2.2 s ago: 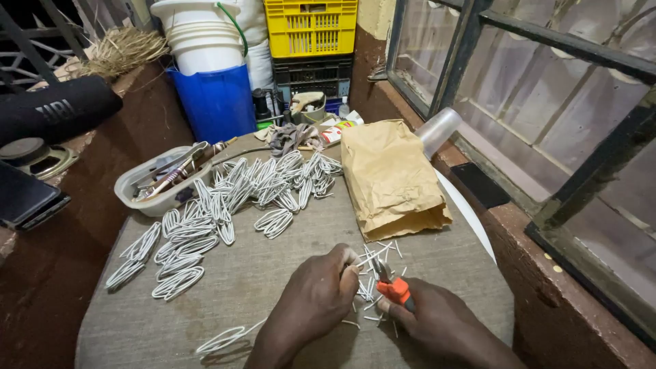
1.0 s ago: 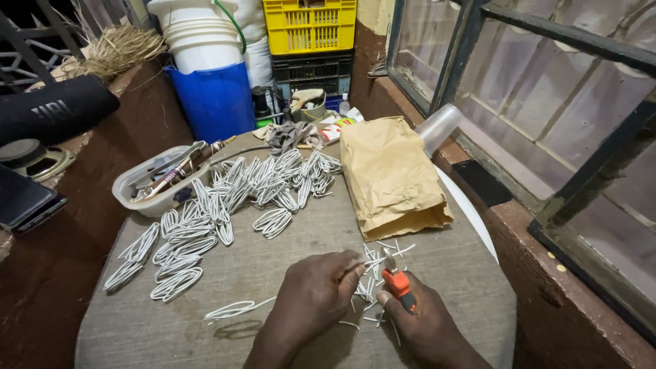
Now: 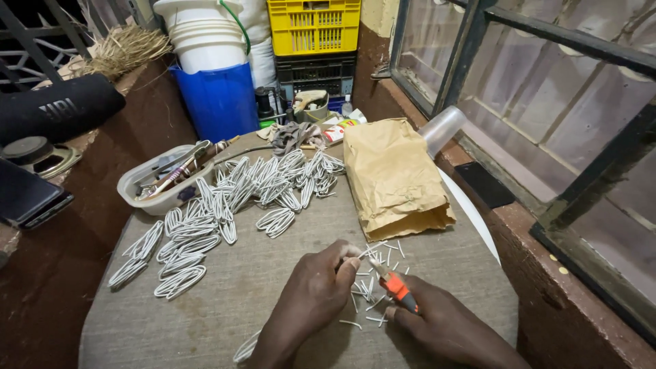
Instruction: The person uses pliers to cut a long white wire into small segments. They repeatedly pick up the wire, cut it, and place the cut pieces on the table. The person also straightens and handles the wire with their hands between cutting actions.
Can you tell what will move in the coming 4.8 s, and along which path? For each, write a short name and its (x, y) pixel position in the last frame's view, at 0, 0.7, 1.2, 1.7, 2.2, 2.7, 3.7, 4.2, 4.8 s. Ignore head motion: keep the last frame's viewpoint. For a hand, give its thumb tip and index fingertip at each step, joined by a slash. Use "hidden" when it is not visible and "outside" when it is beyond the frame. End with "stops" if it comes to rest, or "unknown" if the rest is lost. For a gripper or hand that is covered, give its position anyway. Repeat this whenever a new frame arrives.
orange-handled cutting pliers: (396, 287) (389, 281) (401, 271) (399, 279) (405, 286) (391, 282) stops
long white wire: (359, 257) (257, 341) (268, 314) (375, 265) (361, 259) (363, 262) (352, 255) (364, 257) (365, 265)
left hand: (354, 261)/(359, 263) (360, 265)/(357, 273) (363, 262)/(363, 264) (369, 269)/(373, 283) (352, 267)/(362, 278) (365, 266)/(357, 289) (348, 260)/(333, 278) (363, 264)/(364, 280) (362, 264)/(364, 285)
right hand: (389, 310)/(388, 292) (376, 296)/(372, 277) (383, 282)/(376, 276) (379, 290)/(381, 316) (406, 311)/(397, 300) (385, 301)/(372, 271) (378, 296)/(386, 309) (389, 298)/(376, 274) (380, 294)/(379, 280)

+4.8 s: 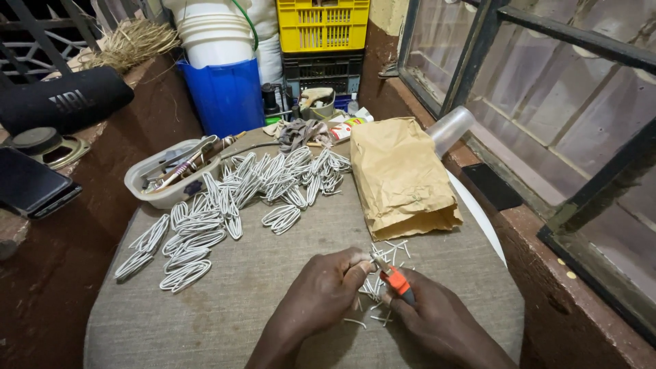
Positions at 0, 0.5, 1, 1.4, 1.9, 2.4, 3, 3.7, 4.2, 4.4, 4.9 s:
orange-handled cutting pliers: (396, 280) (394, 280) (390, 291) (398, 287) (400, 281) (396, 278) (396, 279) (396, 279) (394, 280) (392, 279) (387, 309)
long white wire: (370, 263) (373, 264) (373, 267) (358, 254) (367, 255) (368, 264) (372, 273) (373, 274) (371, 273) (371, 271) (351, 261)
left hand: (367, 262)/(369, 284) (369, 264)/(367, 283) (372, 272)/(365, 292) (351, 259)/(359, 272) (360, 257)/(374, 271) (364, 259)/(373, 279) (369, 265)/(369, 291) (372, 263)/(372, 286) (366, 264)/(373, 286) (367, 262)/(368, 285) (347, 251)/(362, 262)
right hand: (385, 293)/(383, 279) (381, 290)/(380, 288) (372, 298)/(384, 331) (387, 297)/(385, 291) (391, 296)/(386, 291) (381, 289)/(378, 272) (380, 291)/(382, 286) (380, 292)/(370, 274) (375, 289)/(377, 302) (375, 285)/(380, 294) (382, 326)/(388, 325)

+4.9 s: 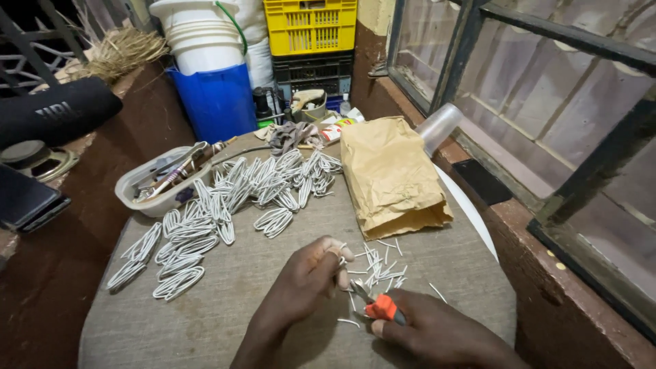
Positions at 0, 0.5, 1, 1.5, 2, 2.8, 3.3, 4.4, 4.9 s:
orange-handled cutting pliers: (382, 307) (386, 299) (368, 323) stops
long white wire: (342, 260) (343, 259) (337, 253) (329, 280) (340, 248) (337, 237) (326, 223) (338, 224) (324, 217)
left hand: (338, 251)/(353, 262) (339, 250)/(351, 262) (337, 246)/(341, 255) (336, 244)/(330, 260) (296, 218)/(304, 233) (338, 247)/(346, 267) (311, 223)/(316, 250) (323, 237)/(324, 270) (320, 238)/(325, 251)
right hand: (375, 324)/(382, 323) (379, 317)/(403, 336) (366, 335)/(375, 328) (331, 280)/(331, 283) (346, 225)/(343, 241) (338, 224)/(336, 237) (331, 214)/(329, 222) (328, 227)/(336, 243) (324, 227)/(327, 237)

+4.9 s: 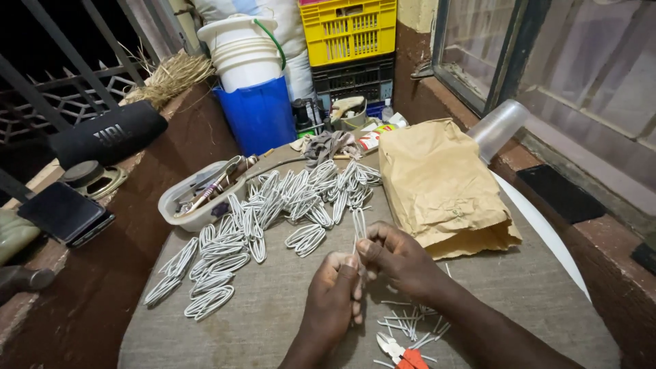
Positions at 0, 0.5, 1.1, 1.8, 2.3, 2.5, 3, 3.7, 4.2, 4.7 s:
long white wire: (359, 234) (350, 251) (369, 252) (352, 247) (370, 224) (385, 235) (397, 243) stops
left hand: (355, 258)/(361, 273) (355, 266)/(354, 237) (339, 264)/(354, 241) (345, 258)/(346, 230) (344, 257)/(346, 226) (362, 269)/(366, 232) (375, 284)/(390, 260) (351, 280)/(362, 293) (350, 283)/(369, 275) (375, 280)/(387, 297)
right hand: (359, 246)/(363, 257) (355, 248)/(353, 262) (373, 256)/(392, 278) (360, 241)/(354, 269) (396, 210)/(379, 234) (391, 214)/(373, 235) (387, 221)/(384, 247) (396, 212)/(390, 227) (401, 208)/(394, 226) (402, 203)/(390, 227)

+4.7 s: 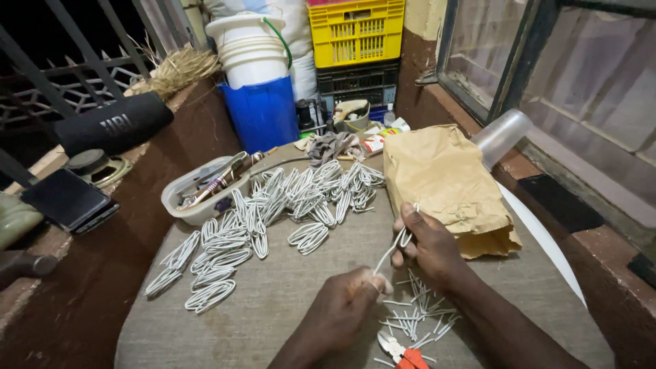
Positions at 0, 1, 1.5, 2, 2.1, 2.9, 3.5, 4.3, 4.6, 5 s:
long white wire: (398, 241) (375, 229) (360, 216) (379, 234) (370, 230) (402, 232) (392, 233) (391, 231) (386, 235) (357, 245)
left hand: (379, 278)/(390, 295) (334, 270)/(342, 281) (354, 243)/(349, 206) (355, 259)/(370, 218) (342, 253)/(355, 216) (382, 262)/(389, 234) (361, 256)/(364, 237) (363, 255)/(373, 233) (346, 263)/(365, 232) (333, 266)/(347, 248)
right hand: (407, 205)/(394, 227) (389, 250)/(378, 253) (379, 239)/(358, 239) (391, 247)/(386, 262) (387, 238)/(367, 238) (418, 212)/(394, 247) (423, 214)/(397, 241) (394, 233)/(377, 262) (416, 213)/(371, 253) (395, 223)/(426, 272)

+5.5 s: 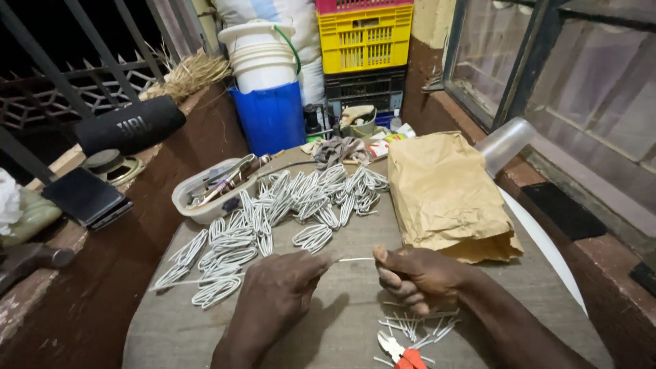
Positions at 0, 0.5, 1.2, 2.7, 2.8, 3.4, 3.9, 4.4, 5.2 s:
orange-handled cutting pliers: (406, 358) (406, 358) (406, 358) (406, 358) (406, 358) outside outside (429, 319) (473, 303)
long white wire: (343, 260) (341, 272) (346, 256) (362, 268) (359, 263) (284, 308) (286, 321) (289, 315) (323, 314)
left hand: (320, 271)/(331, 263) (309, 292)/(340, 269) (339, 283)/(339, 255) (346, 289)/(369, 256) (344, 285)/(355, 258) (361, 280)/(356, 281) (357, 284)/(366, 258) (367, 280)/(370, 265) (396, 281)/(390, 282)
right hand: (377, 251)/(399, 284) (369, 269)/(402, 297) (400, 223)/(379, 237) (401, 218)/(391, 241) (400, 220)/(384, 239) outside/(427, 358) outside (428, 311)/(463, 320) (433, 321)/(420, 289)

